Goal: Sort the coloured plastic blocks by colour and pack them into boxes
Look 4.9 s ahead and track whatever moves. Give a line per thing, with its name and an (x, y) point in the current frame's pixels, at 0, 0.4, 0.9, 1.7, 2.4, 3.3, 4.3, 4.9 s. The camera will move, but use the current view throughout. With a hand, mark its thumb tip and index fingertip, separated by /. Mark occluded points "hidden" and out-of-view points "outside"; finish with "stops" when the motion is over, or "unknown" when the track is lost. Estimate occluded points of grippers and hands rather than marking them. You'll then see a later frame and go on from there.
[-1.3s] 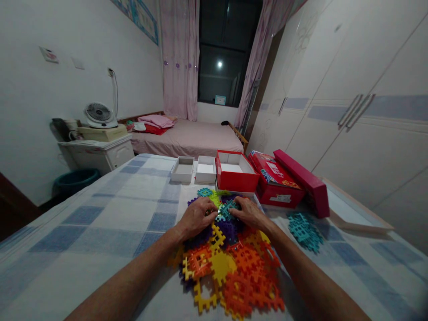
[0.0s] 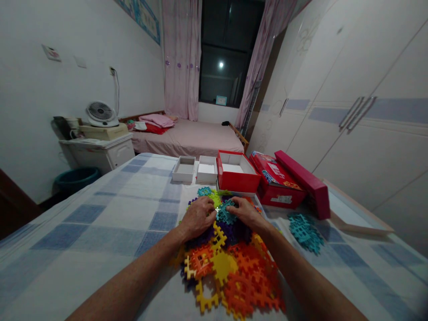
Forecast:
bunch of teal plastic blocks: (226, 211) (225, 213) (272, 205) (287, 221) stops
teal plastic block: (205, 192) (205, 192) (205, 192) (205, 192) (206, 191) (232, 191) (276, 218) (276, 218)
left hand: (215, 211)/(217, 216) (214, 211)/(217, 216) (216, 210)/(217, 216) (196, 195)/(200, 194) (196, 195)/(197, 203) (199, 197)/(200, 201) stops
right hand: (227, 208)/(227, 208) (227, 211)/(225, 205) (276, 199)/(277, 197) (232, 199)/(225, 194) (210, 193)/(207, 194) (234, 192)/(232, 193) (239, 231)/(234, 221) outside/(259, 261)

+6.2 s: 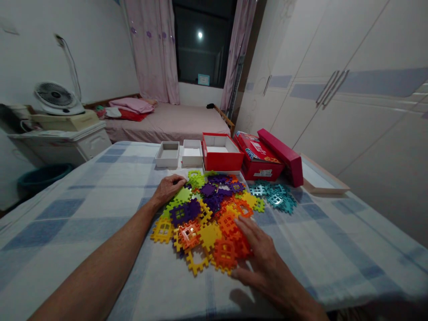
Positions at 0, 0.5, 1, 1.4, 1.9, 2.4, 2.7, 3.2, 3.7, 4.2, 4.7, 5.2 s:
bunch of orange plastic blocks: (232, 235) (226, 239) (226, 230) (254, 217) (324, 205) (319, 213) stops
orange window block: (225, 253) (225, 253) (225, 253) (225, 253) (225, 253) (225, 253) (218, 294) (242, 254) (255, 251) (325, 210) (309, 207) hidden
orange triangular block: hidden hidden hidden (251, 249) (252, 247) (252, 247) (252, 247) (252, 247) (256, 247) (325, 211) (310, 208) hidden
right hand: (234, 269)/(236, 222) (235, 253)/(227, 227) (242, 241)/(227, 222) (255, 223)/(249, 211) (324, 213)/(323, 202) (294, 235)/(287, 216) outside/(215, 275) (255, 248)/(246, 240) (250, 254)/(257, 242) (325, 205)/(324, 206) (308, 202)/(303, 200) (248, 219)/(250, 211)

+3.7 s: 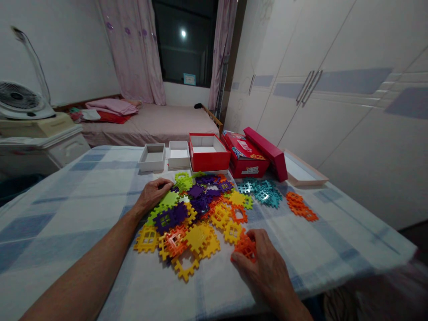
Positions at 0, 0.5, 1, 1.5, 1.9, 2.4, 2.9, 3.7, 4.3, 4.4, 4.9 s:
orange window block: (245, 248) (308, 201) (295, 200) hidden hidden hidden hidden hidden hidden hidden hidden
orange triangular block: (245, 244) (308, 202) (295, 201) hidden hidden hidden hidden hidden hidden hidden hidden
bunch of orange frame blocks: (239, 214) (239, 214) (239, 214) (238, 213) (231, 206) (220, 209) (215, 211) (215, 203) (242, 184) (272, 183) (279, 187)
right hand: (240, 252)/(246, 239) (307, 197)/(307, 197) (292, 195)/(289, 193) (238, 217)/(239, 209) (236, 203)/(237, 208) (225, 206)/(217, 198) (215, 214)/(212, 195) (221, 202)/(218, 199) (245, 178)/(238, 181) (275, 181)/(269, 183) unknown

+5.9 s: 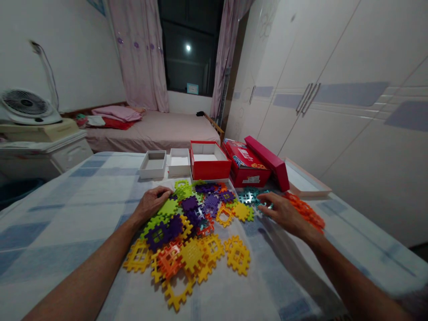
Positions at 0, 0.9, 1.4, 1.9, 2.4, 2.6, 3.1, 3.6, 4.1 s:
orange lattice block: (206, 226) (208, 224) (239, 217) (234, 208) (229, 210) (228, 211) (295, 200) hidden hidden
right hand: (262, 205)/(259, 199) (202, 232)/(202, 212) (240, 211)/(237, 214) (238, 204)/(233, 204) (231, 211)/(228, 196) (232, 208)/(227, 203) (299, 196)/(295, 195) (266, 194)/(264, 190) (227, 201)/(230, 195)

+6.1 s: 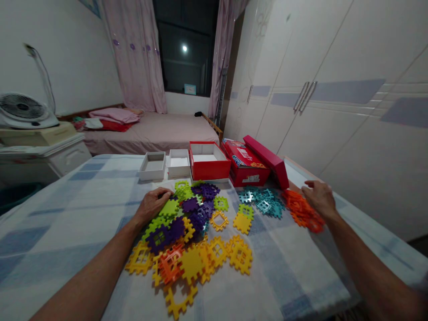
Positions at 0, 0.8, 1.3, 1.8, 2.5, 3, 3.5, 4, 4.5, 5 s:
solid yellow square block: (243, 223) (242, 223) (239, 256) (240, 257) (224, 255) (258, 235) (311, 241) (293, 249) stops
yellow window block: (240, 255) (240, 255) (240, 255) (240, 261) (223, 259) (254, 239) (308, 244) hidden hidden hidden
yellow square frame block: (219, 220) (219, 220) (219, 220) (219, 220) (219, 220) (219, 220) (219, 220) (219, 220) (218, 220) (220, 247)
right hand: (299, 186)/(297, 183) (247, 228)/(236, 216) (243, 255)/(242, 251) (238, 264)/(228, 233) (224, 267)/(222, 249) (259, 239)/(257, 215) (306, 235)/(300, 224) (277, 229)/(276, 217) (216, 227)/(220, 212) (220, 239)/(219, 243)

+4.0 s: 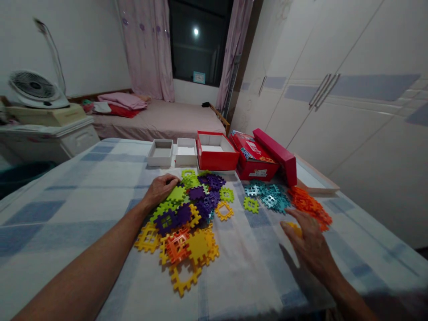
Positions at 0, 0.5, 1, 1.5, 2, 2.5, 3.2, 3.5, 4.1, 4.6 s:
yellow square frame block: (224, 210) (222, 210) (225, 235) (203, 251) (205, 256) (204, 256) (206, 248) (273, 222) (278, 226) (278, 226)
solid yellow square block: (199, 246) (199, 246) (199, 246) (199, 246) (204, 262) (202, 267) (218, 286) (218, 286) (218, 286) (255, 244)
right hand: (282, 223)/(281, 213) (221, 216)/(225, 202) (226, 227)/(224, 231) (198, 260)/(200, 230) (201, 264)/(206, 237) (202, 264)/(207, 240) (208, 255)/(207, 241) (267, 220)/(273, 211) (257, 246)/(254, 227) (251, 253)/(246, 239)

